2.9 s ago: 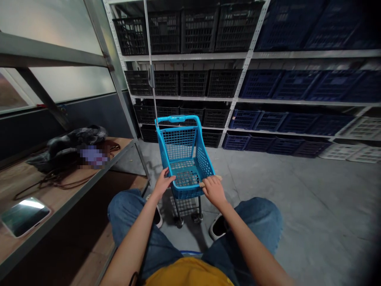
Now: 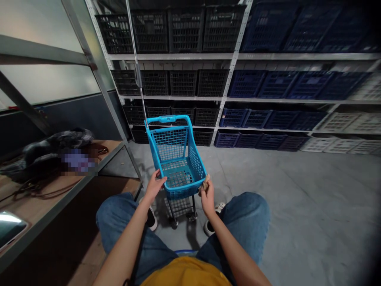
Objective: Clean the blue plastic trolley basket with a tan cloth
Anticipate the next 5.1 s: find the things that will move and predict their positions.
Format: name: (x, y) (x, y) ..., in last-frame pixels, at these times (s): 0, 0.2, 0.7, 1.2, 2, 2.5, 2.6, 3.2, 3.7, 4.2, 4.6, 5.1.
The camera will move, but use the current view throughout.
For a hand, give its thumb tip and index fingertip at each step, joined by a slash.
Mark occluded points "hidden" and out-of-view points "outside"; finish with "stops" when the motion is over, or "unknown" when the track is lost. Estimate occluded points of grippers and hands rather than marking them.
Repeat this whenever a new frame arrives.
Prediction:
tan cloth: (204, 185) (204, 186) (189, 189) (195, 193) (193, 198) (187, 199) (187, 195) (182, 193) (180, 186) (173, 191) (169, 187) (180, 181)
right hand: (203, 188)/(206, 181) (205, 187)/(205, 183) (191, 193)/(188, 192) (201, 189)/(203, 186) (199, 188)/(200, 190) (192, 192)/(192, 194) (194, 190)/(193, 189) (187, 194)/(185, 191) (176, 198)/(171, 195) (170, 198)/(165, 195) (170, 197)/(165, 192) (178, 192)/(173, 187)

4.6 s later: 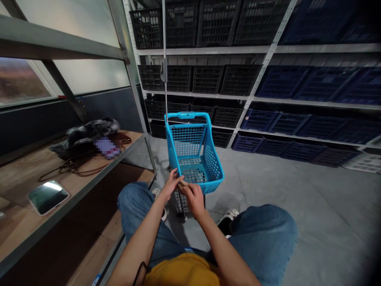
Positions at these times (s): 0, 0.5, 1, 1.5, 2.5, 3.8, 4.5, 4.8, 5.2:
tan cloth: (184, 184) (196, 180) (192, 193) (210, 193) (192, 194) (187, 194) (196, 199) (207, 191) (207, 197)
right hand: (184, 194)/(180, 188) (194, 191)/(189, 185) (199, 197)/(194, 191) (214, 196)/(212, 190) (195, 195)/(192, 193) (190, 198)/(187, 191) (199, 200)/(195, 194) (211, 194)/(209, 189) (213, 201)/(210, 196)

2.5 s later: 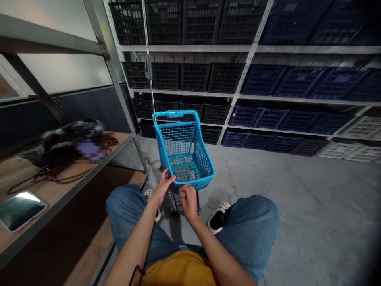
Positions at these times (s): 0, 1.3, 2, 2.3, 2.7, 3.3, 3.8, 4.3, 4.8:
tan cloth: (183, 191) (179, 192) (188, 196) (198, 187) (199, 193) (202, 190) (202, 192) (198, 195) (192, 190)
right hand: (187, 193)/(184, 191) (182, 196)/(179, 189) (191, 196)/(187, 192) (202, 190)/(200, 185) (205, 196)/(201, 192) (205, 188)/(204, 188) (207, 189)/(206, 188) (203, 192)/(202, 188) (198, 195)/(195, 189)

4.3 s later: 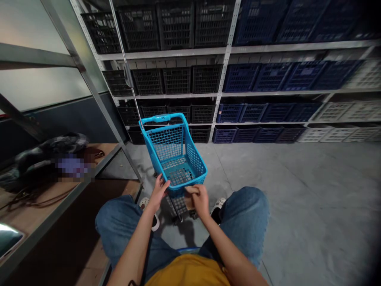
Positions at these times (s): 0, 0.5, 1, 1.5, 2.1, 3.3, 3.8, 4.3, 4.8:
tan cloth: (190, 196) (184, 192) (182, 192) (171, 201) (175, 192) hidden (201, 183) (206, 180) (193, 189)
right hand: (196, 193)/(194, 188) (191, 197)/(187, 190) (189, 196)/(185, 190) (179, 205)/(173, 200) (181, 197)/(175, 191) unknown

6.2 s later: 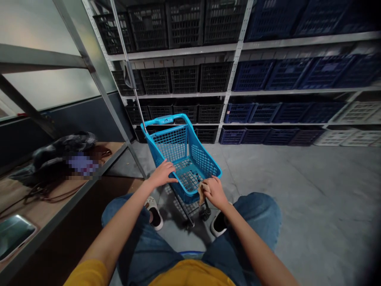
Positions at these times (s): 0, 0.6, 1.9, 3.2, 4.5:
blue plastic shopping trolley: (182, 161) (175, 158) (165, 160) stops
tan cloth: (203, 191) (212, 177) (207, 179) (203, 197) (203, 187)
left hand: (179, 182)/(177, 174) (190, 179)/(183, 175) stops
right hand: (207, 191)/(202, 184) (213, 174)/(210, 169) (211, 190)/(206, 181) (206, 194)/(205, 194) (208, 184)/(209, 181)

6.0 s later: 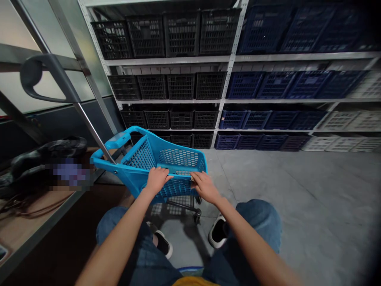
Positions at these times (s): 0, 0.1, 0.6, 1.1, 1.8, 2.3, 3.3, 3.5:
tan cloth: (193, 184) (198, 182) (201, 184) (179, 181) (178, 183) (207, 178) (183, 182) (209, 183)
right hand: (197, 183)/(190, 174) (202, 183)/(195, 174) (204, 183)/(197, 174) (181, 180)/(179, 173) (177, 181)/(176, 176) (210, 183)/(207, 176) (187, 186)/(182, 181) (210, 184)/(205, 180)

